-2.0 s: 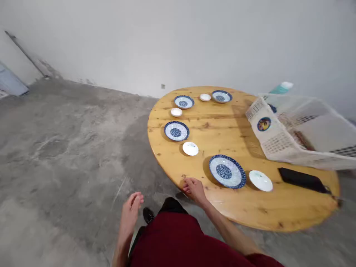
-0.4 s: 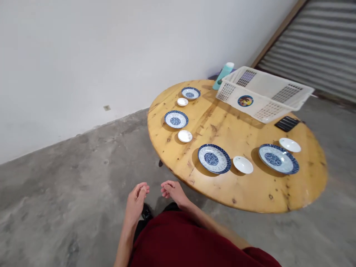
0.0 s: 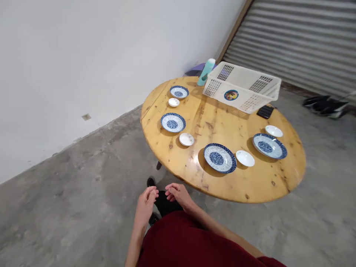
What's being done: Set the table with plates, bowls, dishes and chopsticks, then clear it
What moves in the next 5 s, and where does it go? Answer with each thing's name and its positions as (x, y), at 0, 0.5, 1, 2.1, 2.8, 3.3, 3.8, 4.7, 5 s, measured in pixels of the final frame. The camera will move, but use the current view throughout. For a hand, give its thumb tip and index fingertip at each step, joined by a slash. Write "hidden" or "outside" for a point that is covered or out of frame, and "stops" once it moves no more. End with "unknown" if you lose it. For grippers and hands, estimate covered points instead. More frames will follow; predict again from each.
blue-and-white patterned plate: (179, 92) (179, 92) (179, 92) (181, 85) (175, 117) (174, 122) (174, 125) (172, 121) (166, 123)
left hand: (155, 189)/(157, 189) (136, 135)/(137, 140) (154, 100)/(154, 105) (171, 86)/(172, 87) (167, 108)/(163, 110) (167, 112)/(162, 113) (168, 114)/(162, 114) (170, 111)/(166, 111) (165, 112)/(159, 113)
right hand: (168, 190)/(166, 190) (151, 144)/(150, 145) (162, 135)/(161, 140) (164, 134)/(163, 139) (179, 120)/(177, 126) (176, 128)/(173, 132) (176, 131)/(181, 136) (175, 128)/(173, 129) (169, 131)/(167, 133)

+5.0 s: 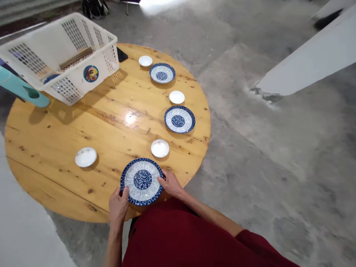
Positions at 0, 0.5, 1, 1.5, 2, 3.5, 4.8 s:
blue-and-white patterned plate: (142, 181) (168, 170) (180, 187) (210, 176) (247, 161) (185, 118) (179, 122)
left hand: (128, 186)/(126, 195) (153, 173)/(151, 179) (162, 182)/(162, 186) (192, 170)/(192, 175) (228, 161)/(228, 167) (176, 129)/(177, 131) (172, 127)/(172, 132)
right hand: (158, 178)/(161, 180) (186, 170)/(187, 174) (196, 193)/(194, 196) (228, 183)/(223, 185) (265, 163)/(256, 167) unknown

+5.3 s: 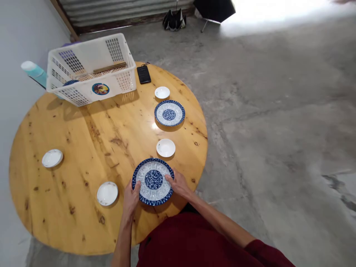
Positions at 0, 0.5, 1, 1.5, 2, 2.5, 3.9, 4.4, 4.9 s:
blue-and-white patterned plate: (154, 181) (176, 183) (199, 206) (219, 195) (253, 160) (237, 140) (174, 115) (173, 116) (172, 117)
left hand: (141, 180)/(141, 181) (162, 182)/(162, 183) (180, 197)/(183, 198) (198, 186)/(199, 187) (232, 155)/(232, 161) (220, 140)/(220, 145) (168, 126)/(168, 128) (168, 127)/(163, 129) (167, 127)/(161, 129)
right hand: (166, 175)/(167, 174) (189, 175)/(187, 171) (217, 207)/(214, 202) (234, 196)/(230, 193) (270, 156)/(263, 159) (248, 132)/(245, 137) (176, 103)/(174, 107) (176, 105)/(170, 106) (174, 107)/(168, 106)

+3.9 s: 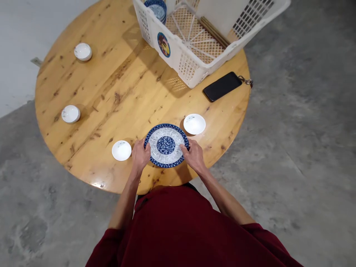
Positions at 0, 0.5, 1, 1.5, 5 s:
blue-and-white patterned plate: (166, 145) (165, 145) (164, 144) (161, 144) (339, 73)
left hand: (147, 144)/(149, 144) (147, 144)/(146, 138) (146, 142)/(145, 136) unknown
right hand: (181, 144)/(181, 143) (180, 144)/(182, 137) (178, 142)/(182, 134) (173, 141)/(173, 141) outside/(334, 73)

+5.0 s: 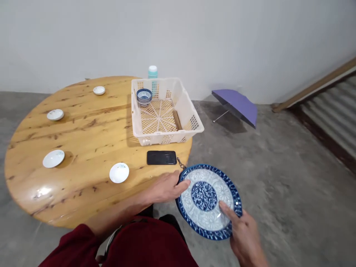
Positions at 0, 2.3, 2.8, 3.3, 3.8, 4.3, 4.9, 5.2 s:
blue-and-white patterned plate: (207, 200) (154, 129) (156, 132) (156, 132) (156, 132) (156, 132) hidden hidden
left hand: (190, 182)/(184, 183) (147, 129)/(146, 132) (150, 124)/(144, 120) (168, 161)/(167, 156) (165, 226)/(166, 219) outside outside outside
right hand: (218, 201)/(217, 200) (159, 126)/(160, 127) (170, 97)/(164, 97) (189, 115)/(183, 114) (178, 214)/(174, 211) outside/(147, 266) outside outside

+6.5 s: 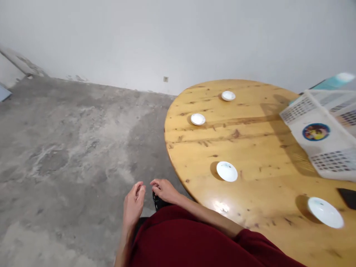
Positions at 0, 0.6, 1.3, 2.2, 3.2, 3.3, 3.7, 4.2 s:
small white dish: (228, 96) (228, 96) (228, 96) (228, 96) (215, 103) (213, 104) (197, 118) (200, 123)
left hand: (144, 188)/(145, 186) (147, 139)/(150, 142) (148, 114)/(151, 118) (196, 85)/(193, 89) unknown
right hand: (154, 189)/(149, 187) (151, 150)/(150, 148) (149, 125)/(148, 124) (176, 106)/(175, 112) (187, 105)/(185, 111) (194, 105)/(191, 113) (198, 114)/(197, 121) (198, 120)/(198, 126)

